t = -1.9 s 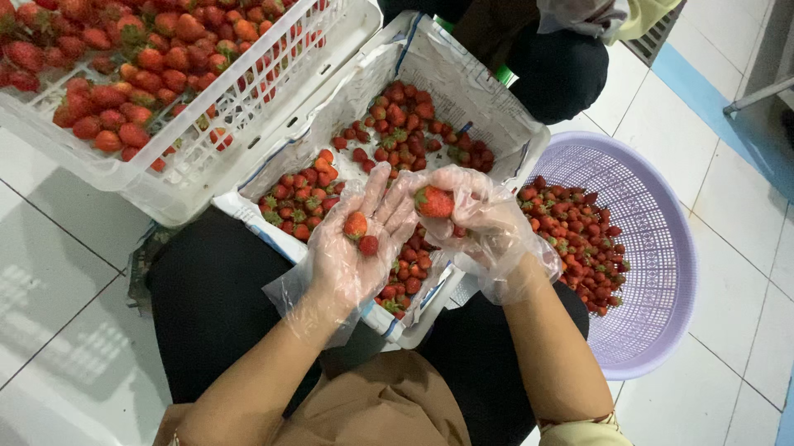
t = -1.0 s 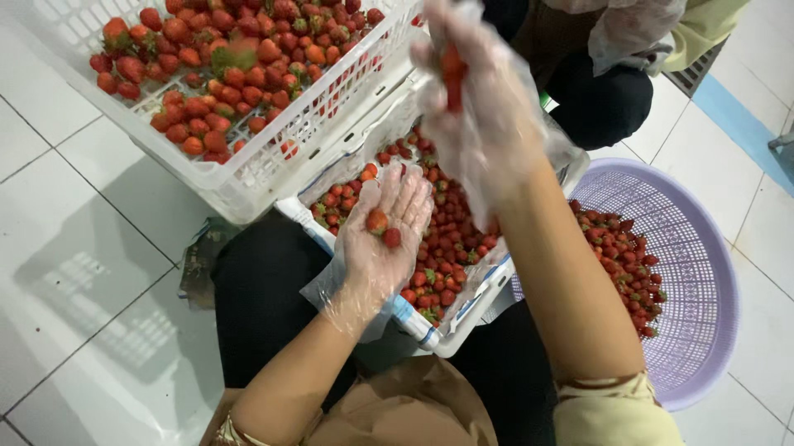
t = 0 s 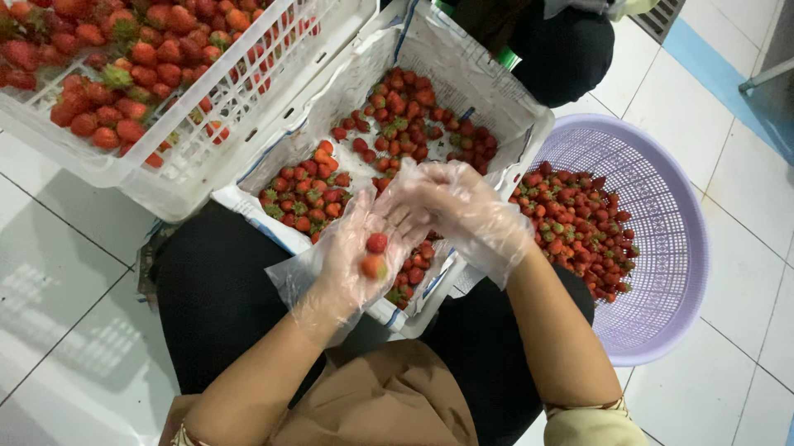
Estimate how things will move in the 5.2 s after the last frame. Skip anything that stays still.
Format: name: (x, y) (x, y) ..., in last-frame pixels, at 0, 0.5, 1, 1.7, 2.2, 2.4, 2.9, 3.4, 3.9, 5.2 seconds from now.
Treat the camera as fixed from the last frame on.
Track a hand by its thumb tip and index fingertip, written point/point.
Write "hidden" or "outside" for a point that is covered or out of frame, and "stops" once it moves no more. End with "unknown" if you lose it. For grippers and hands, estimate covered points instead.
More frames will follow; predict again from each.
orange-red strawberry: (373, 266) (447, 340) hidden hidden hidden hidden hidden hidden hidden (188, 256)
small red strawberry: (376, 243) (360, 210) (361, 226) (410, 181) (382, 215) (385, 219) (428, 217) hidden hidden hidden
left hand: (361, 191)/(404, 188) (339, 171)/(368, 146) (332, 170)/(372, 145) (344, 190)/(373, 175) (360, 223)/(369, 195) (379, 231)/(374, 200) (359, 236)/(333, 175) (166, 202)/(188, 154) (216, 241)/(213, 234) (164, 250)/(193, 260)
right hand: (401, 190)/(391, 197) (422, 169)/(409, 190) (369, 237)/(362, 216) (422, 184)/(399, 172) (419, 199)/(393, 189) (409, 213)/(389, 207) (440, 199)/(402, 220) (655, 212)/(649, 212) (396, 202)/(404, 183) (400, 199)/(407, 188)

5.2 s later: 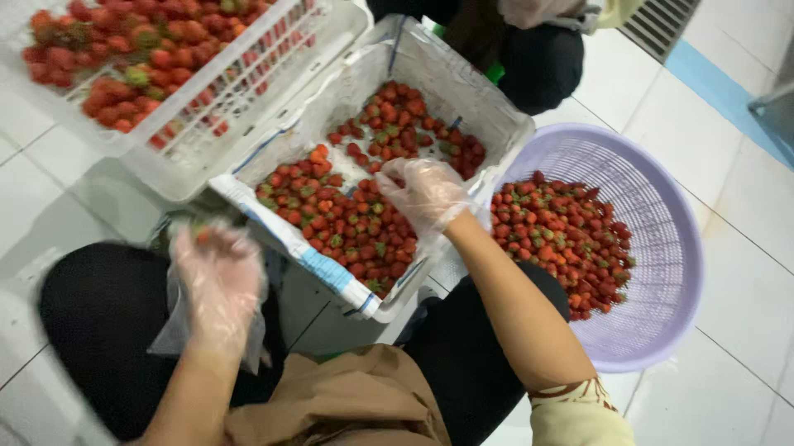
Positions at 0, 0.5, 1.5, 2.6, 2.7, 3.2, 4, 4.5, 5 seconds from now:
handful of small strawberries: hidden hidden hidden hidden hidden hidden (359, 178) (357, 160) (341, 159)
left hand: (181, 223)/(204, 233) (157, 0)/(214, 17) (279, 108)/(301, 101) (278, 105)/(293, 103) (276, 107)/(292, 105) (279, 107)/(299, 103) (314, 114)/(330, 119) (340, 141)/(360, 134) (314, 129)/(334, 123)
right hand: (380, 183)/(388, 177) (411, 147)/(418, 145) (352, 194)/(368, 189) (342, 243)/(353, 203) (339, 242)/(353, 202) (328, 241)/(351, 201) (359, 181)/(365, 181) (375, 130)/(349, 135) (342, 156)/(345, 133)

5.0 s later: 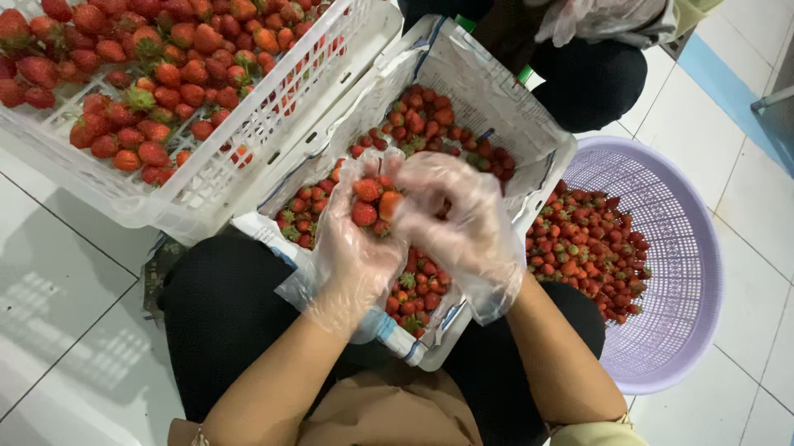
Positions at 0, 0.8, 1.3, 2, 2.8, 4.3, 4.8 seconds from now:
handful of small strawberries: (376, 204) (382, 212) (395, 230) (393, 219) (386, 225) (402, 212) (438, 215)
left hand: (345, 170)/(368, 163) (355, 181)/(384, 158) (378, 176)/(407, 172) (372, 182)/(406, 161) (366, 189)/(409, 158) (338, 198)/(386, 161) (441, 211)/(446, 168)
right hand: (396, 220)/(397, 191) (471, 158)/(445, 157) (407, 212)/(406, 191) (498, 134)/(458, 151) (485, 138)/(458, 163) (433, 167)/(393, 178) (439, 190)/(421, 194)

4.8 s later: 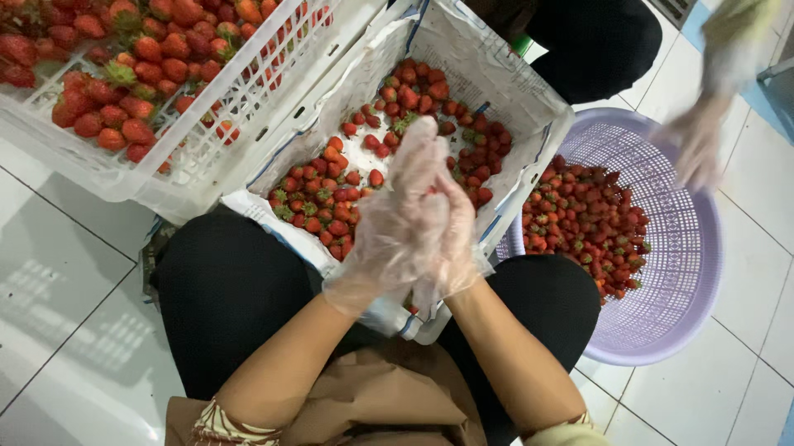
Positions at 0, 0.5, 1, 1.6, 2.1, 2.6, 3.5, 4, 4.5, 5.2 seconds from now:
handful of small strawberries: (431, 193) (470, 195) hidden hidden hidden hidden hidden hidden hidden hidden
left hand: (432, 187)/(437, 142) (327, 171)/(359, 122) (221, 134)/(262, 82) (224, 124)/(267, 85) (223, 118)/(269, 82) (223, 116)/(271, 83) (262, 136)/(292, 107) (267, 133)/(297, 112) stops
right hand: (434, 168)/(416, 173) (513, 173)/(484, 140) (702, 220)/(737, 249) (323, 252)/(307, 208) (338, 245)/(315, 219) (328, 243)/(338, 216) (333, 247)/(341, 222) (327, 253)/(329, 222) (327, 257)/(333, 222) (343, 216)/(344, 207)

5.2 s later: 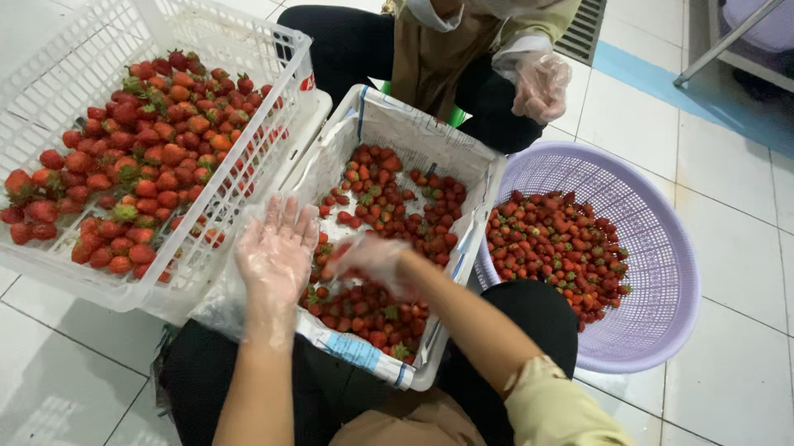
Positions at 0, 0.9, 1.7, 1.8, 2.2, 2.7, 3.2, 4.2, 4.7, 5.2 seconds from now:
handful of leafy strawberries: (340, 258) (342, 242) (324, 238) (324, 237) (326, 237) (351, 250) (361, 251) (351, 249) (347, 254) (360, 247)
plump red strawberry: hidden (364, 260) (372, 213) (389, 202) (401, 198) hidden hidden hidden hidden hidden
left hand: (254, 220)/(279, 199) (305, 216)/(328, 204) (298, 218)/(312, 203) (298, 219)/(314, 203) (299, 217)/(317, 200) (330, 220)/(352, 210) (337, 223)/(363, 207) (325, 223)/(347, 208) (332, 220)/(356, 204) (335, 217)/(358, 207)
right hand: (327, 272)/(327, 265) (363, 225)/(354, 221) (374, 218)/(370, 203) (395, 196)/(388, 186) (417, 194)/(398, 178) (357, 232)/(355, 215) (388, 193)/(373, 201) (324, 90)/(313, 90) (368, 264)/(345, 239) (408, 188)/(398, 197)

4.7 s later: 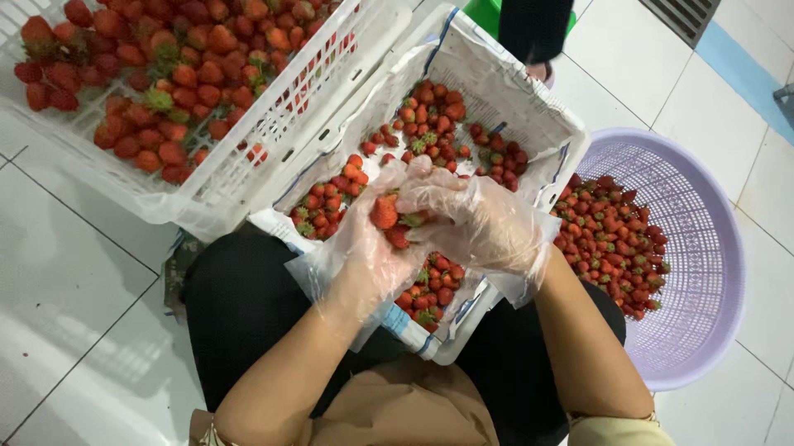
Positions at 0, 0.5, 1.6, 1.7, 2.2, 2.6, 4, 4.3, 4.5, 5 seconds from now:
handful of leafy strawberries: (396, 219) (412, 215) (397, 218) (396, 218) (393, 216) (393, 213) (391, 218) (392, 217) (390, 215) (409, 229)
few red strawberries: hidden (478, 184) (436, 185) (432, 186) (486, 174) (459, 197) (438, 199) (460, 195) (462, 195) (447, 186)
left hand: (387, 176)/(418, 163) (393, 174)/(420, 167) (384, 173)/(419, 164) (381, 172)/(415, 162) (375, 169)/(413, 154) (377, 171)/(411, 152) (372, 166)/(395, 156) (370, 160)/(405, 151) (369, 161)/(408, 147) (395, 180)/(414, 165)
right hand: (421, 239)/(404, 206) (488, 160)/(469, 166) (423, 192)/(425, 178) (431, 179)/(429, 179) (489, 146)/(468, 156) (432, 206)/(433, 203) (433, 198)/(430, 169) (471, 196)/(451, 153) (480, 195)/(453, 158) (425, 198)/(436, 180)

